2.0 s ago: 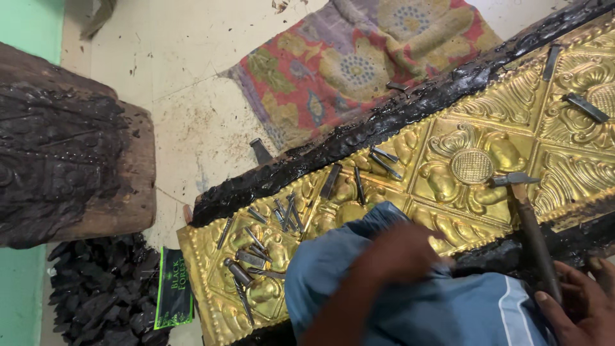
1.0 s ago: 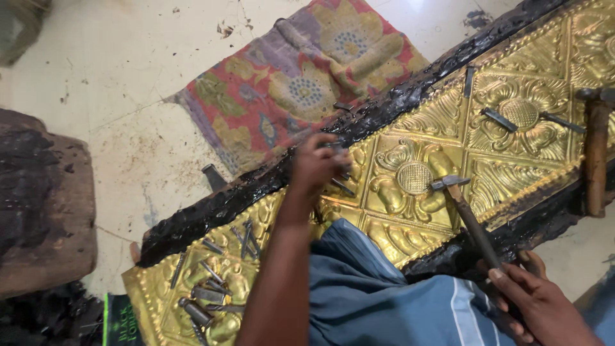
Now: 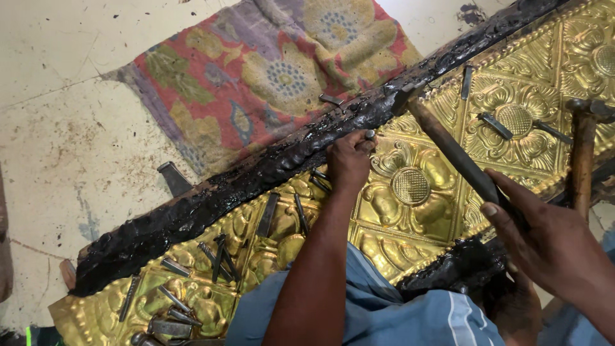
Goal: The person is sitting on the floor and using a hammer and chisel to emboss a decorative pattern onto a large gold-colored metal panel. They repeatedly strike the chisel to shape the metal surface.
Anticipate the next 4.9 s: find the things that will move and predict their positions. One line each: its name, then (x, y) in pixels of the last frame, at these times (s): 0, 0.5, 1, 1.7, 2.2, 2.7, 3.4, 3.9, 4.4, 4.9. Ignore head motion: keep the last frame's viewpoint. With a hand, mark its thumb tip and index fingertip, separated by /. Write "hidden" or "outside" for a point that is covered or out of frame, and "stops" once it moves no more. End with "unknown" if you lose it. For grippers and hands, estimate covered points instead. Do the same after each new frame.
small hammer with dark handle: (455, 156) (504, 122) (560, 126) (476, 141) (579, 147) (486, 147) (498, 133) (473, 148) (453, 159) (436, 169)
slim steel chisel with shiny round head: (368, 139) (373, 139) (373, 144) (375, 138) (378, 149) (368, 136) (371, 139) stops
right hand: (486, 215)/(496, 175) (512, 203)/(526, 161) (523, 209)/(536, 166) (510, 225)/(519, 193) (514, 219)/(534, 188) (506, 224)/(517, 181) (505, 207)/(528, 161) (512, 206)/(524, 166) (485, 222)/(488, 193) (474, 239)/(476, 205)

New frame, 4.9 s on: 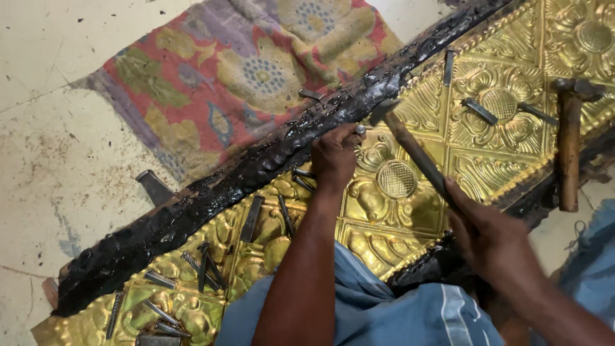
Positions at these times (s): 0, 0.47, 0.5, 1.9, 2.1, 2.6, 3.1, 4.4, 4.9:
small hammer with dark handle: (421, 161) (444, 162) (463, 145) (527, 193) (499, 184) (477, 147) hidden (543, 128) (588, 142)
slim steel chisel with shiny round head: (358, 135) (366, 134) (366, 130) (361, 125) (369, 122) (372, 122) (373, 123) (374, 129) (375, 129)
left hand: (356, 134)/(359, 124) (356, 131)/(360, 123) (356, 131)/(360, 123) (367, 130)/(362, 118) (379, 127)/(371, 117) (373, 125)/(377, 117) (376, 126)/(377, 118) (374, 133)/(377, 126) (376, 132)/(378, 124)
right hand: (462, 229)/(463, 195) (478, 225)/(487, 191) (482, 222)/(493, 188) (510, 273)/(533, 228) (497, 256)/(516, 213) (478, 222)/(494, 175) (586, 226)/(554, 232) (531, 219)/(527, 178) (485, 223)/(498, 182)

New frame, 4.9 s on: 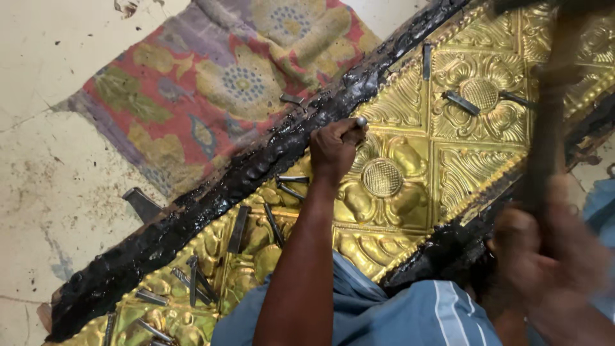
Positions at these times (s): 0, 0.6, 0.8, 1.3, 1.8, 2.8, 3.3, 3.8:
small hammer with dark handle: (550, 120) (464, 221) (458, 220) (458, 220) (458, 220) (407, 141) (413, 137) (470, 95)
slim steel chisel with shiny round head: (358, 125) (334, 105) (337, 106) (346, 109) (351, 116) stops
left hand: (359, 127)/(361, 119) (345, 110)/(342, 108) (347, 109)/(342, 105) (353, 121)/(344, 110) (353, 123)/(349, 113) (353, 118)/(352, 109) (353, 120)/(354, 108) (356, 124)/(354, 113)
right hand: (469, 211)/(478, 168) (481, 277)/(481, 246) (485, 275)/(497, 249) (501, 245)/(491, 251) (449, 264)/(472, 223) (440, 190)/(437, 153) (457, 198)/(457, 169) (502, 196)/(510, 159)

